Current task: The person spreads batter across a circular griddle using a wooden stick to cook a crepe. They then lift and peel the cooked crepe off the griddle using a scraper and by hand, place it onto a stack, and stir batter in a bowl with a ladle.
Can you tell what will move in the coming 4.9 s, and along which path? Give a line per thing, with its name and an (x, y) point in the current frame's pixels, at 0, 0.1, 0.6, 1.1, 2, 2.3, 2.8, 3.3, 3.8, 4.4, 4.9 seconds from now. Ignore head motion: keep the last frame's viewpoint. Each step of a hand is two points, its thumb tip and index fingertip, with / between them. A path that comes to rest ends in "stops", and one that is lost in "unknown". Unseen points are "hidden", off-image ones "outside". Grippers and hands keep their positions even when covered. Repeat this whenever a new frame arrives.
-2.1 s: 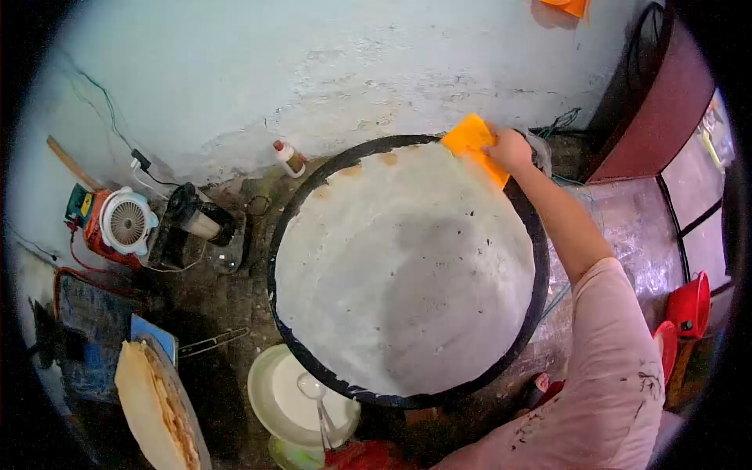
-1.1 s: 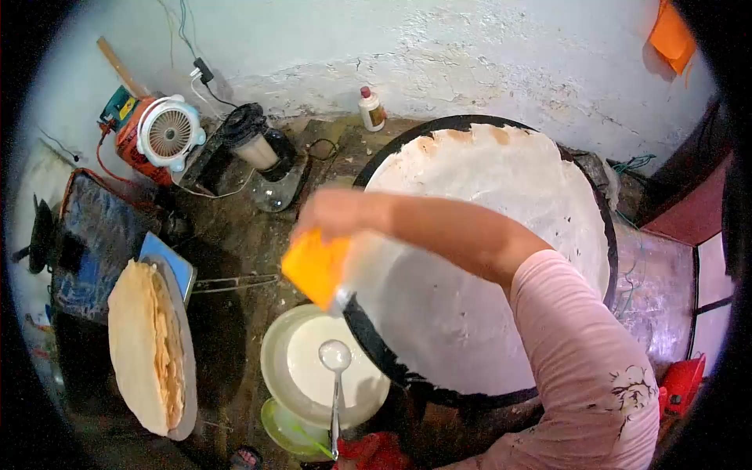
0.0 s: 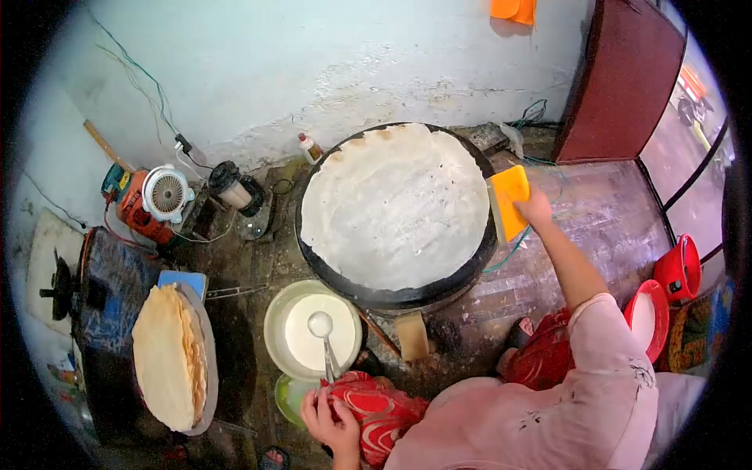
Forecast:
orange plastic scraper: (509, 202) (506, 216) (413, 333) (340, 286) (444, 287) (440, 286) (393, 263) (383, 233) (478, 231) (517, 205) (537, 202)
large cooked crepe: (396, 208) (396, 208) (396, 208) (396, 208) (399, 198) (398, 203) (388, 171) (400, 166) (395, 199) (384, 158) (405, 227)
left hand: (336, 403)/(324, 392) (335, 404)/(323, 393) (328, 411)/(319, 400) (323, 412)/(311, 399) (403, 266)/(416, 253) (387, 268)/(386, 268) (350, 199)/(343, 205) (353, 173)/(355, 169) (424, 265)/(425, 233) (387, 197)/(394, 188) (387, 277)/(347, 258)
right hand: (513, 206)/(522, 189) (510, 220)/(521, 203) (437, 344)/(429, 328) (355, 295)/(343, 287) (471, 295)/(457, 287) (462, 299)/(447, 288) (409, 270)/(400, 263) (398, 238)/(391, 232) (491, 244)/(480, 234) (534, 221)/(535, 209) (550, 215)/(552, 202)

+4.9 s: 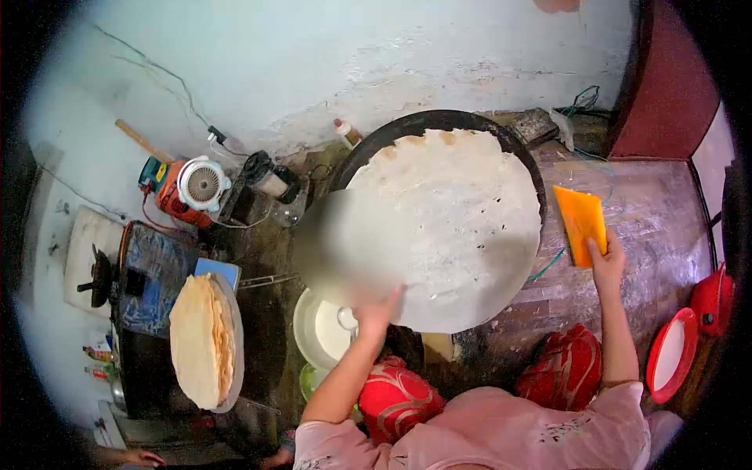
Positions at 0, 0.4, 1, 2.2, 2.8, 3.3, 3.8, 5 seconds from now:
orange plastic scraper: (580, 223) (515, 295) (351, 249) (353, 334) (402, 347) (282, 332) (431, 359) (494, 327)
large cooked crepe: (437, 230) (427, 228) (349, 310) (199, 340) (199, 342) stops
wooden spreading stick: (401, 333) (401, 333) hidden hidden hidden hidden hidden (418, 319)
left hand: (406, 293)/(367, 269) (367, 295)/(361, 298) (246, 323)/(250, 317) (199, 395)/(197, 392) (207, 365)/(202, 361) (293, 385)/(284, 367) (303, 416)/(299, 406) (304, 425)/(300, 411)
right hand: (592, 242)/(597, 226) (536, 278)/(529, 267) (320, 214)/(302, 204) (318, 307)/(317, 294) (380, 333)/(384, 346) (283, 344)/(281, 337) (432, 360)/(438, 346) (416, 358)/(419, 346)

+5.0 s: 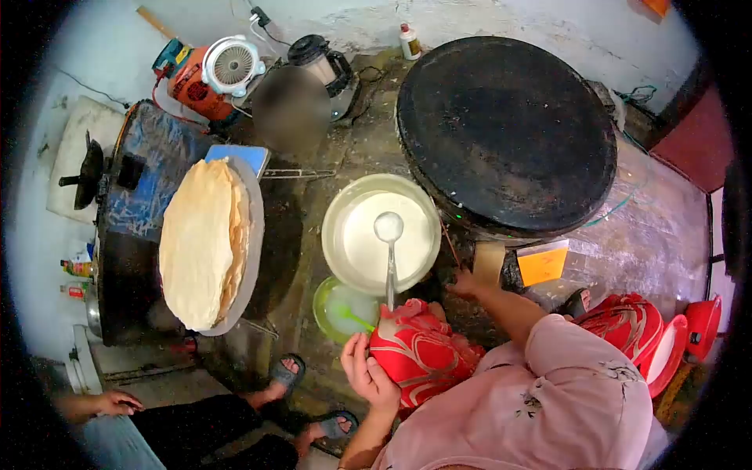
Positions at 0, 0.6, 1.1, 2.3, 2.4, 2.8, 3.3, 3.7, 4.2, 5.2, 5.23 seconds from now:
wooden spreading stick: (451, 247) (392, 262) (348, 298) (360, 300) (357, 302) (352, 305) (345, 290) (407, 264) (473, 227) (486, 227) (486, 227)
metal ladle: (390, 253) (390, 253) (390, 253) (390, 253) (390, 253) (390, 253) (390, 253) (390, 253) (370, 261) (388, 264) (378, 266)
green plastic brush: (356, 320) (354, 330) (350, 315) (341, 345) (344, 344) (332, 343) (337, 340) (371, 310) stops
left hand: (372, 358)/(363, 336) (358, 336)/(342, 329) (382, 324)/(371, 325) (371, 344)/(377, 347) (375, 343)/(381, 346) (370, 341)/(370, 340) (376, 341)/(375, 340) (386, 292)/(390, 292) (374, 277)/(379, 281) (378, 285)/(378, 286) (371, 284)/(371, 286)
right hand: (451, 287)/(454, 275) (457, 290)/(443, 270) (375, 290)/(372, 287) (385, 289)/(388, 284) (387, 287)/(388, 282) (383, 291)/(387, 288) (395, 279)/(376, 279) (476, 284)/(461, 268) (546, 272)/(536, 252) (559, 273)/(553, 260) (558, 273)/(553, 261)

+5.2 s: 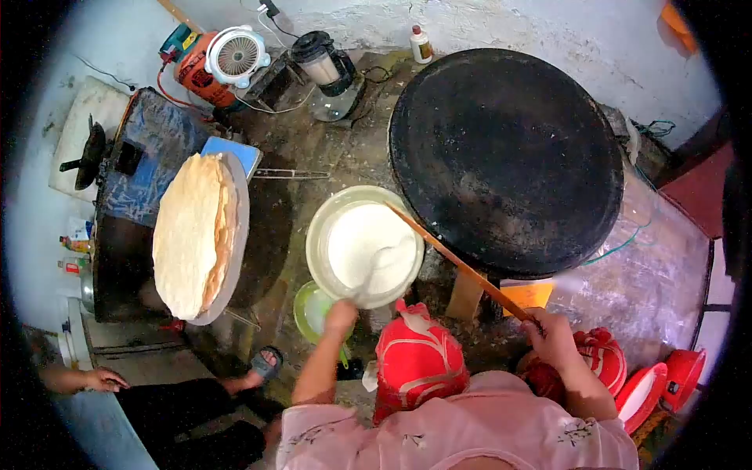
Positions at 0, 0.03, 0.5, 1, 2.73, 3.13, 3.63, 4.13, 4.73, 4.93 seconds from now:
wooden spreading stick: (462, 266) (462, 266) (459, 266) (450, 274) (449, 265) (455, 266) (475, 272) (473, 276) (501, 216) (516, 193)
metal ladle: (369, 276) (358, 278) (343, 256) (373, 263) (387, 274) (338, 285) (349, 267) (334, 285) (311, 144) (374, 137)
left hand: (354, 299)/(354, 299) (347, 298)/(348, 299) (343, 286)/(341, 286) (359, 292)/(354, 289) (377, 296)/(382, 301) (326, 325)/(341, 322) (341, 308)/(348, 307) (325, 324)/(333, 318) (295, 193)/(312, 178) (377, 173)/(383, 162)
right hand: (529, 325)/(525, 311) (528, 325)/(525, 312) (526, 327)/(523, 313) (522, 329)/(518, 316) (519, 321)/(516, 311) (522, 324)/(520, 314) (533, 338)/(537, 329) (526, 334)/(527, 317) (555, 288)/(555, 263) (563, 265)/(564, 237)

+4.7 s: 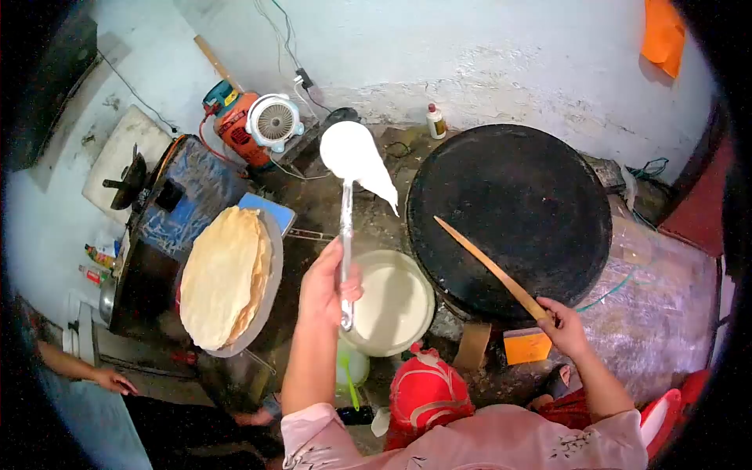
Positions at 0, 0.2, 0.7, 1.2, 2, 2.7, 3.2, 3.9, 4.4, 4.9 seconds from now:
wooden spreading stick: (493, 269) (504, 249) (480, 242) (495, 230) (451, 231) (476, 188) (479, 202) (490, 196) (523, 161) (524, 186)
metal ladle: (348, 211) (396, 207) (424, 237) (422, 212) (388, 221) (378, 298) (376, 299) (373, 303) stops
left hand: (338, 245)/(350, 235) (396, 236)/(400, 227) (437, 265)/(424, 251) (425, 229)/(426, 222) (380, 266)/(396, 245) (370, 331)/(383, 318) stops
right hand: (542, 323)/(541, 303) (547, 303)/(546, 281) (524, 285)/(519, 264) (544, 282)/(539, 259) (494, 260)/(486, 244) (514, 229)/(508, 215) (506, 238)/(501, 219) (521, 231)/(517, 213) (534, 207)/(537, 193) (538, 225)/(540, 204)

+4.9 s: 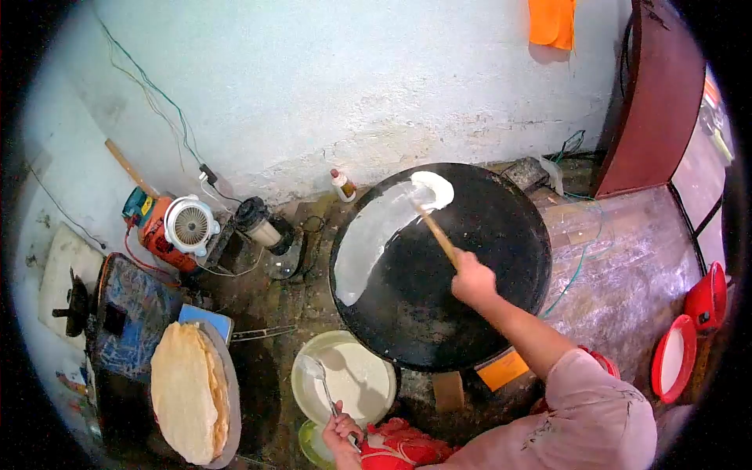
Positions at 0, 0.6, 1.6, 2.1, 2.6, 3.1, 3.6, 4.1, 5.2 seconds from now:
wooden spreading stick: (437, 234) (475, 219) (492, 198) (508, 194) (461, 232) (455, 248) (453, 265) (456, 273) (451, 305)
metal ladle: (327, 394) (320, 394) (339, 388) (337, 390) (338, 389) (336, 396) (330, 404) (323, 406) (322, 418)
left hand: (332, 414)/(338, 402) (333, 416)/(330, 426) (346, 423)/(353, 430) (346, 418)/(353, 411) (346, 420)/(355, 407) (342, 426)/(352, 412) (338, 432)/(347, 418) (333, 435)/(341, 422) (330, 443)/(339, 432)
right hand: (464, 267)/(460, 245) (490, 266)/(492, 243) (519, 212)/(513, 208) (534, 225)/(531, 220) (492, 247)/(488, 242) (488, 263)/(484, 259) (490, 284)/(484, 279) (489, 295)/(485, 288) (491, 339)/(487, 329)

